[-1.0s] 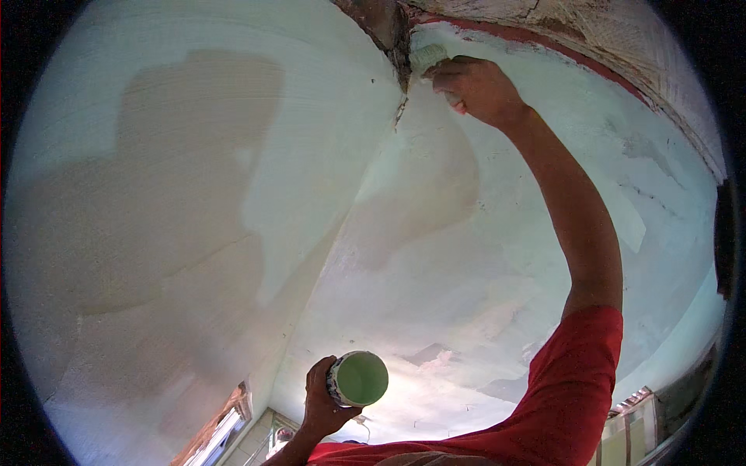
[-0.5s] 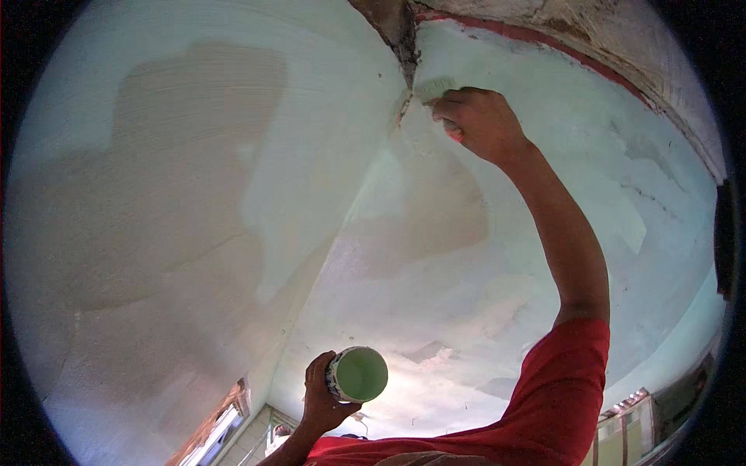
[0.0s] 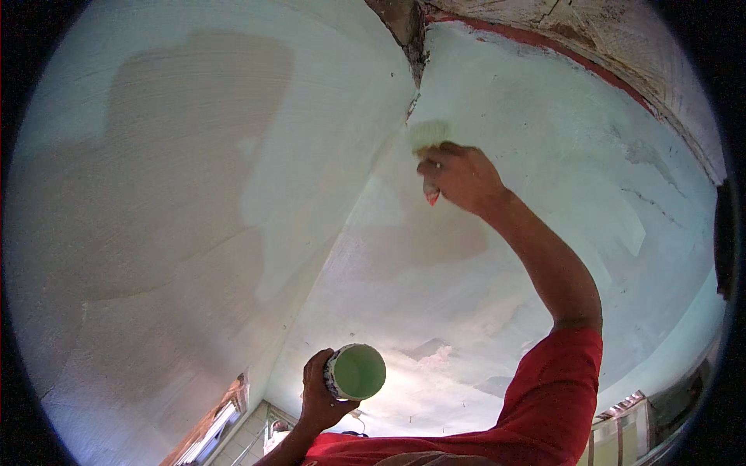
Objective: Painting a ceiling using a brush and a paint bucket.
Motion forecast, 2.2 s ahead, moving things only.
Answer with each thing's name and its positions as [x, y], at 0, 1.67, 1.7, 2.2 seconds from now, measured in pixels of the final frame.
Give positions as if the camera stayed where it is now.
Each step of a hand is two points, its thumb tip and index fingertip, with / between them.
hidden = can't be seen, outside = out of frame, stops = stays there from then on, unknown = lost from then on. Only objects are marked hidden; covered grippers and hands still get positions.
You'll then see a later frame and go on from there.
paint brush with red-tipped handle: [429, 157] [526, 73] [511, 87] [556, 73]
right hand: [438, 178]/[426, 167] [521, 96]/[516, 82] [513, 109]/[506, 94] [551, 79]/[549, 65]

